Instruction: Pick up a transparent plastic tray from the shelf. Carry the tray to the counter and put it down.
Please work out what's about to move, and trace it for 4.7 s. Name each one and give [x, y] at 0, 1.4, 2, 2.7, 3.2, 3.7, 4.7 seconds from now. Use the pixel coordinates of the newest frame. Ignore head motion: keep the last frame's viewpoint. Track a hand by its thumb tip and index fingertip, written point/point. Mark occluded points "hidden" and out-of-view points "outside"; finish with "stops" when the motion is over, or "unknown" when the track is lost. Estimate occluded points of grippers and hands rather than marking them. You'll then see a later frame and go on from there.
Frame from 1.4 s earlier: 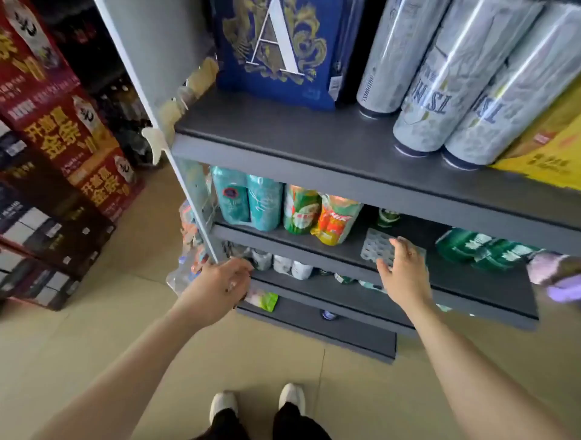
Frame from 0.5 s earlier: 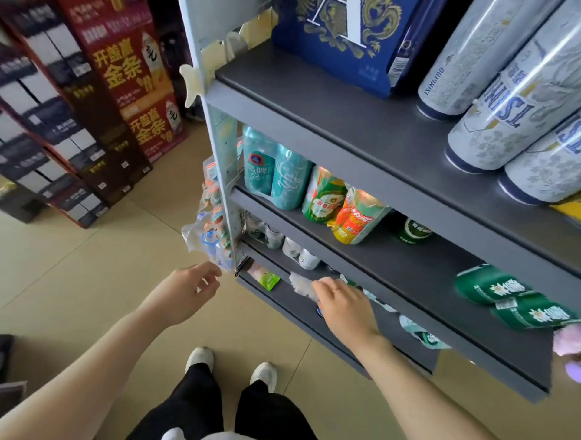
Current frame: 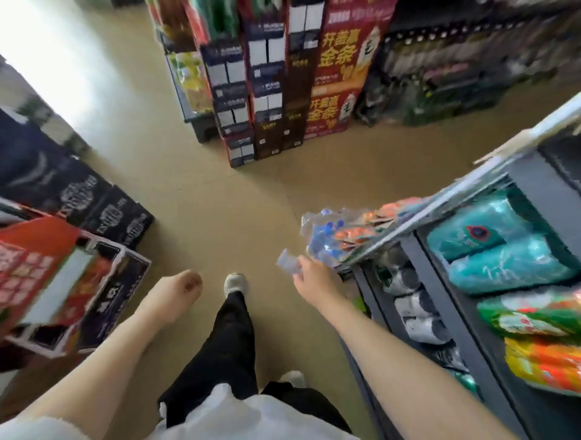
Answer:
transparent plastic tray with holes: [293, 265] outside outside outside outside outside outside
left hand: [199, 286]/[202, 283] [36, 49]/[40, 53] outside outside outside outside outside
right hand: [299, 271]/[300, 268] outside outside outside outside outside outside

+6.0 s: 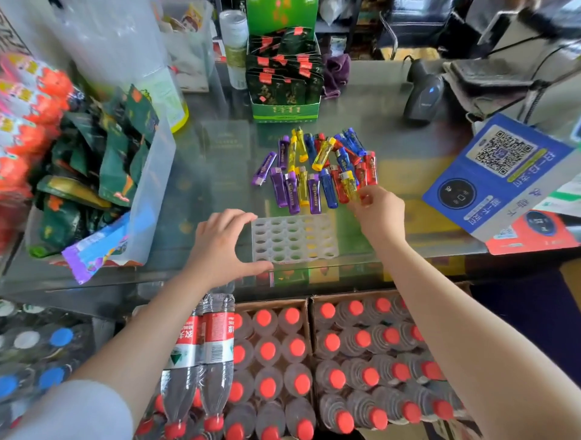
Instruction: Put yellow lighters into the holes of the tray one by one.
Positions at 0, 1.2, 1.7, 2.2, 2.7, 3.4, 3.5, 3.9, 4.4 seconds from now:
transparent plastic tray with holes: [294, 239] [295, 244] [293, 239] [292, 239] [277, 245] [280, 243] [279, 243] [282, 240] [285, 233]
yellow lighter: [350, 186] [249, 216] [226, 205] stops
yellow lighter: [303, 185] [303, 185] [303, 185] [303, 182] [291, 176] [256, 217] [255, 216] [248, 221] [242, 213]
left hand: [272, 262]/[255, 217] [267, 269]/[257, 221] [270, 266]/[255, 219] [270, 264]/[254, 219] [249, 273]/[237, 224] [254, 267]/[246, 218] [254, 267]/[246, 218] [255, 266]/[247, 216] [258, 253]/[252, 208]
right hand: [351, 199]/[357, 193] [261, 227]/[270, 221] [312, 188]/[302, 187] [306, 194]/[310, 185] [307, 191]/[303, 188] [253, 226]/[259, 213] [253, 224]/[261, 209] [248, 230]/[253, 224] [330, 166]/[328, 162]

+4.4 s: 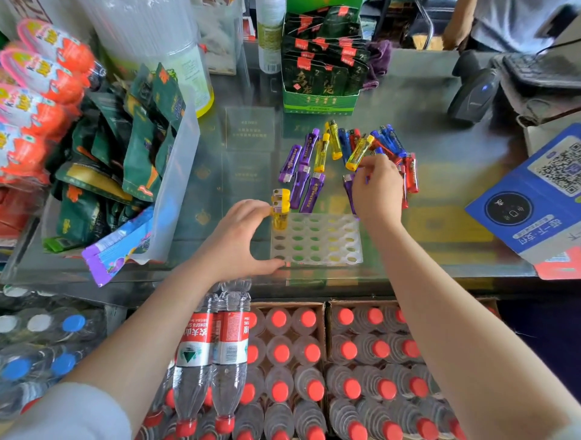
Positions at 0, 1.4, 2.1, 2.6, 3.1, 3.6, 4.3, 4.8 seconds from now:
transparent plastic tray with holes: [316, 239] [298, 246] [305, 246] [307, 244] [306, 236] [305, 235] [291, 249] [295, 243]
yellow lighter: [360, 152] [296, 205] [267, 239] [256, 244] [244, 227] stops
yellow lighter: [321, 151] [321, 151] [321, 151] [321, 151] [321, 151] [312, 148] [320, 216] [269, 239]
left hand: [286, 261]/[279, 209] [280, 272]/[270, 219] [278, 273]/[267, 219] [280, 272]/[267, 220] [276, 264]/[260, 214] [274, 260]/[260, 209] [268, 275]/[257, 219] [265, 273]/[256, 219]
right hand: [368, 168]/[365, 163] [308, 211]/[291, 225] [278, 237]/[281, 235] [271, 240]/[279, 237] [339, 160]/[334, 168] [327, 164]/[328, 171] [292, 230]/[292, 226] [261, 255]/[268, 249]

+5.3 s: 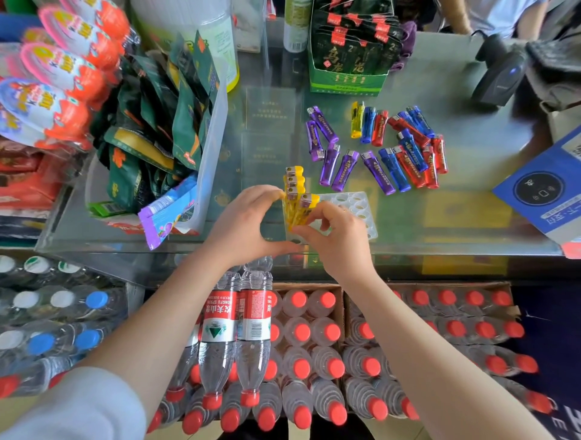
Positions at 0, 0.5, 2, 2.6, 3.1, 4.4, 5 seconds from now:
transparent plastic tray with holes: [329, 217] [329, 215] [329, 202] stops
yellow lighter: [303, 211] [297, 214] [300, 190] stops
yellow lighter: [357, 120] [357, 120] [315, 198] [300, 209] [297, 209] [316, 206] [307, 211]
left hand: [303, 246]/[289, 193] [306, 245]/[292, 195] [302, 224]/[289, 181] stops
right hand: [295, 227]/[306, 224] [299, 230]/[305, 217] [304, 216]/[319, 217] [296, 223]/[307, 219] [306, 223]/[311, 211] [309, 213]/[315, 194] [306, 218]/[306, 202]

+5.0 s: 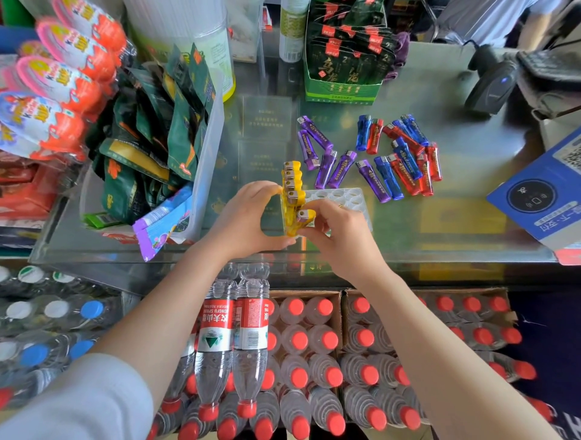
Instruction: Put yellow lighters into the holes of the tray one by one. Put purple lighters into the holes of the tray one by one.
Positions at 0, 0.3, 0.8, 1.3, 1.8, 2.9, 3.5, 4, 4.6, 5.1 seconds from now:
transparent plastic tray with holes: [327, 212] [326, 212] [324, 217] [324, 217] [321, 222] [323, 220] [321, 217] [320, 223] stops
purple lighter: [341, 169] [341, 169] [341, 169] [345, 157] [321, 180] [314, 172] stops
purple lighter: [325, 170] [325, 170] [325, 170] [325, 170] [325, 170] [321, 167] [332, 162] [328, 196] [317, 189] [319, 191]
right hand: [302, 227]/[301, 211] [300, 226]/[299, 223] [346, 197]/[337, 186] [342, 170]/[353, 163] [307, 197]/[311, 192] [325, 169]/[329, 164] [331, 174]/[331, 176] [317, 204]/[315, 194] [305, 200]/[316, 193] [307, 200]/[319, 196]

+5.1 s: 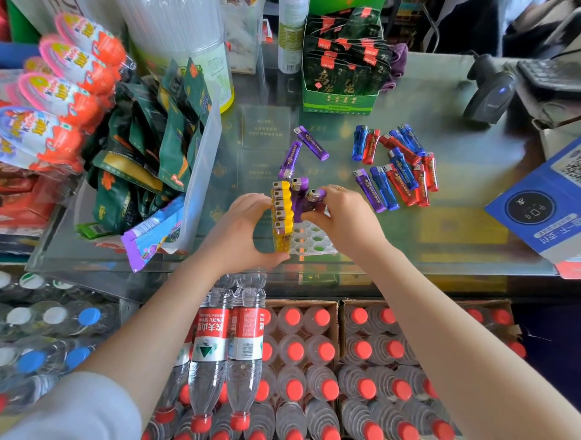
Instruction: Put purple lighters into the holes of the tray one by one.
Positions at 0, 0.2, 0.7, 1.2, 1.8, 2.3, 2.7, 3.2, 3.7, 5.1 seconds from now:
transparent plastic tray with holes: [314, 233] [312, 233] [305, 229] [303, 221] [325, 225] [326, 224] [325, 223] [324, 217] stops
purple lighter: [310, 202] [301, 203] [311, 187] stops
purple lighter: [290, 160] [290, 160] [290, 160] [288, 163] [331, 210] [316, 207] [314, 209] [311, 197] stops
purple lighter: [311, 142] [311, 142] [311, 142] [311, 142] [311, 142] [311, 142] [311, 142] [308, 139] [336, 149] [312, 211]
left hand: [290, 253]/[285, 206] [290, 253]/[285, 208] [279, 254]/[267, 206] [278, 247]/[265, 199] [303, 251]/[290, 209] [303, 251]/[290, 209] [300, 250]/[289, 204] [299, 243]/[287, 200] [297, 243]/[288, 198] [300, 242]/[290, 204]
right hand: [300, 211]/[312, 207] [298, 210]/[309, 206] [324, 181]/[307, 176] [305, 173]/[292, 164] [315, 223]/[317, 205] [307, 221]/[314, 203] [299, 222]/[309, 205] [327, 151]/[320, 149] [326, 166]/[333, 164] [309, 224]/[321, 223]

